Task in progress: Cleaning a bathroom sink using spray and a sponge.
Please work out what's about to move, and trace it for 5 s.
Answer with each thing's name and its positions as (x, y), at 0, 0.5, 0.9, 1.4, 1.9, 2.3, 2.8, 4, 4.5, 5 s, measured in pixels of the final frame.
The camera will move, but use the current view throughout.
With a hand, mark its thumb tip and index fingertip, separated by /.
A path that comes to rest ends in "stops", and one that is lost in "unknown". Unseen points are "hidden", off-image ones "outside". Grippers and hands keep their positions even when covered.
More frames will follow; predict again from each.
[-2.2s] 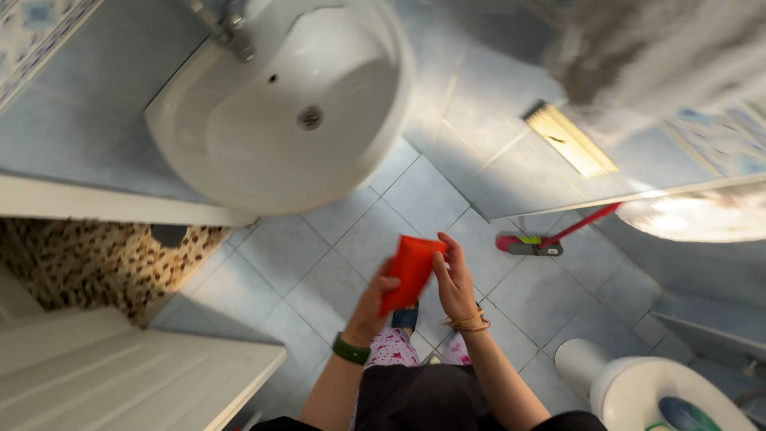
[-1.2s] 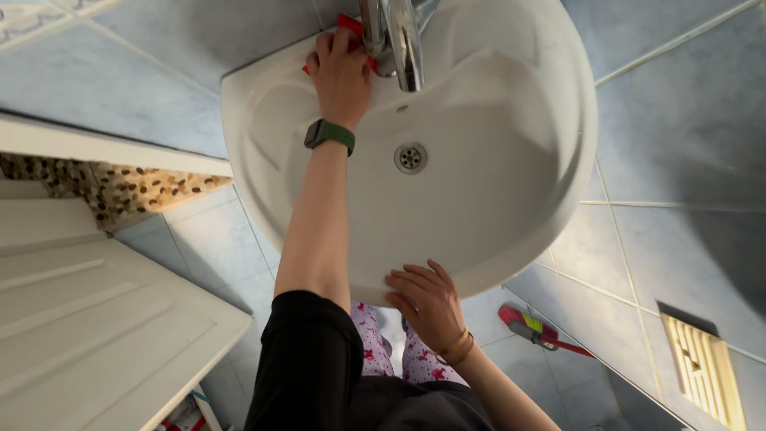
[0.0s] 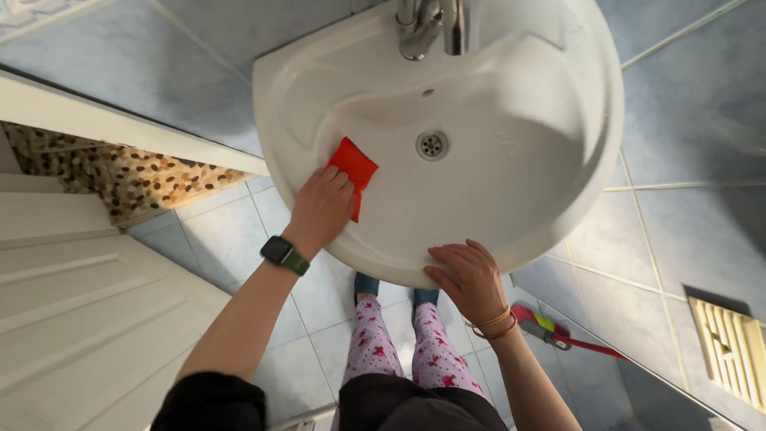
red sponge cloth: (348, 175) (369, 142) (493, 212) (477, 86) (372, 160) (546, 93) (494, 111) (554, 242) (602, 198) (327, 193)
left hand: (354, 196)/(352, 178) (374, 171)/(384, 140) (486, 224)/(500, 208) (462, 107)/(491, 82) (371, 178)/(379, 162) (527, 125)/(541, 100) (504, 134)/(505, 131) (559, 271)/(569, 257) (604, 218)/(615, 187) (339, 206)/(333, 185)
right hand: (430, 269)/(434, 253) (468, 262)/(474, 244) (470, 261)/(482, 255) (474, 262)/(486, 259) (475, 262)/(488, 258) (511, 254)/(544, 233) (509, 258)/(541, 236) (605, 279)/(614, 270) (622, 287)/(627, 280) (503, 267)/(510, 250)

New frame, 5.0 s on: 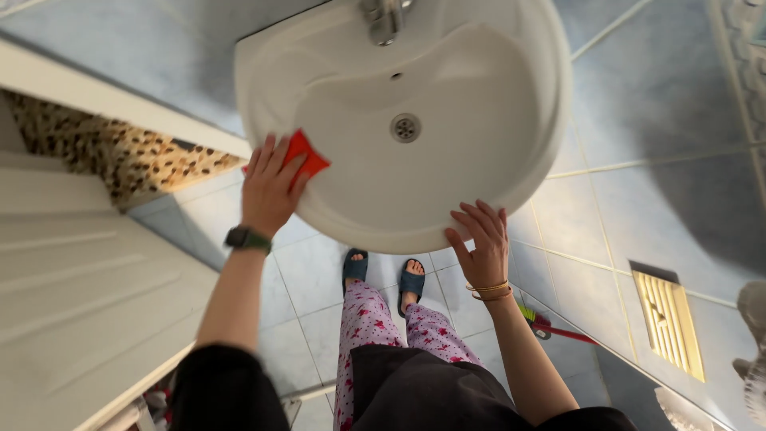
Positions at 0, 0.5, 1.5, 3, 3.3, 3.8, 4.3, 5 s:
red sponge cloth: (294, 159) (290, 183) (335, 17) (337, 13) (337, 10) (365, 5) (361, 13) (392, 80)
left hand: (305, 172)/(301, 152) (294, 197)/(292, 177) (351, 31)/(357, 1) (354, 36)/(362, 15) (350, 30)/(357, 18) (373, 21)/outside (372, 22)/outside (414, 103)/(420, 73)
right hand: (449, 230)/(455, 215) (444, 233)/(449, 221) (439, 225)/(437, 219) (445, 221)/(442, 210) (444, 222)/(441, 210) (445, 221)/(441, 207) (446, 219)/(441, 207) (449, 225)/(442, 213)

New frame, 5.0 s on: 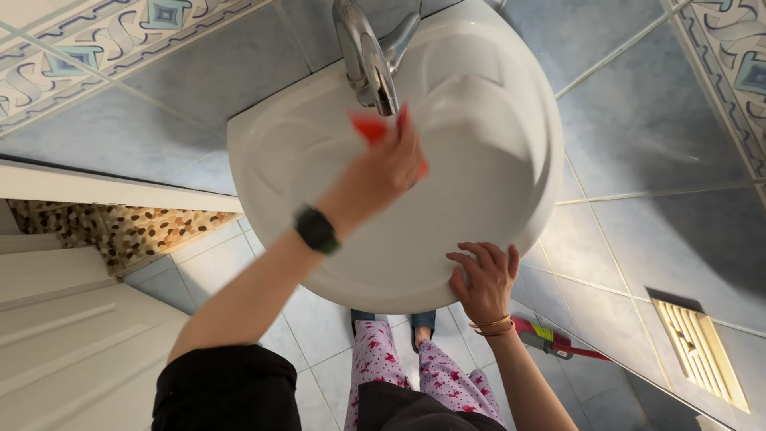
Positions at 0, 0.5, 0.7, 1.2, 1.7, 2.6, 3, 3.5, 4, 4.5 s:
red sponge cloth: (385, 141) (390, 16) (395, 38) (396, 71) (393, 72) (352, 101) (379, 146) (487, 65) (424, 63) (492, 15)
left hand: (409, 160)/(411, 132) (407, 39)/outside (399, 72)/(406, 32) (396, 112)/(405, 86) (375, 71)/(381, 56) (343, 62)/(357, 77) (377, 154)/(375, 131) (472, 195)/(463, 161) (471, 181)/(470, 158) (484, 211)/(483, 191)
right hand: (458, 269)/(450, 258) (456, 266)/(450, 254) (458, 266)/(452, 253) (458, 266)/(453, 254) (459, 269)/(453, 256) (458, 267)/(454, 251) (445, 244)/(450, 229) (487, 84)/(501, 57) (413, 83)/(402, 73) (481, 32)/outside

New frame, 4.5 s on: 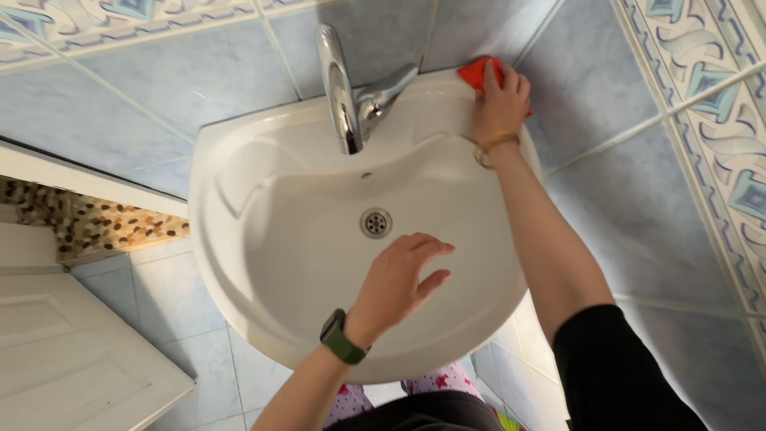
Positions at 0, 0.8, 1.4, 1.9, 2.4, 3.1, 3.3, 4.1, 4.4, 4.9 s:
red sponge cloth: (492, 81) (448, 34) (506, 131) (424, 127) (475, 213) (390, 197) (473, 194) (371, 215) (356, 238) (344, 214)
left hand: (445, 273)/(448, 251) (425, 282)/(428, 258) (437, 326)/(441, 301) (406, 337)/(409, 308) (422, 297)/(425, 273) (408, 207)/(396, 186) (480, 209)/(474, 195) (378, 235)/(389, 218) (366, 243)/(361, 241) (345, 231)/(355, 213)
right hand: (480, 95)/(487, 64) (454, 59)/(442, 30) (497, 154)/(484, 133) (432, 142)/(415, 125) (470, 226)/(464, 221) (478, 310)/(480, 296) (481, 308)/(485, 297) (457, 303)/(455, 291) (457, 303)/(451, 291) (455, 303)/(447, 288)

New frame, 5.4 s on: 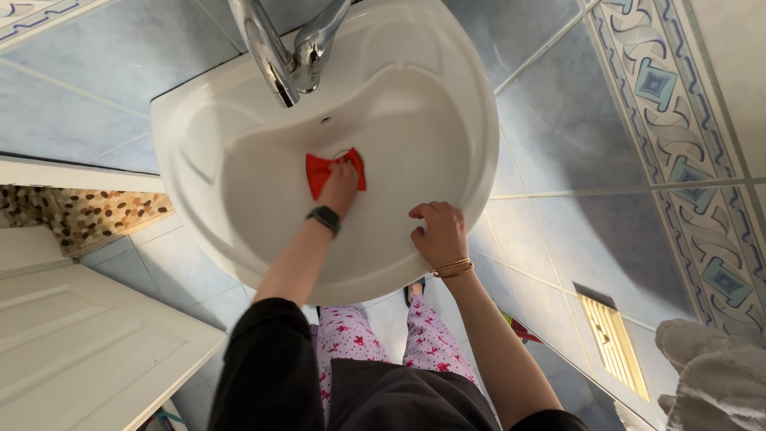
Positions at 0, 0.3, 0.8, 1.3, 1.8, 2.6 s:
red sponge cloth: (335, 172) (354, 176) (293, 185) (269, 157) (354, 127) (395, 96)
left hand: (346, 189)/(355, 168) (358, 174)/(352, 172) (315, 190)/(313, 176) (260, 157)/(292, 143) (346, 146)/(371, 121) (388, 131)/(407, 94)

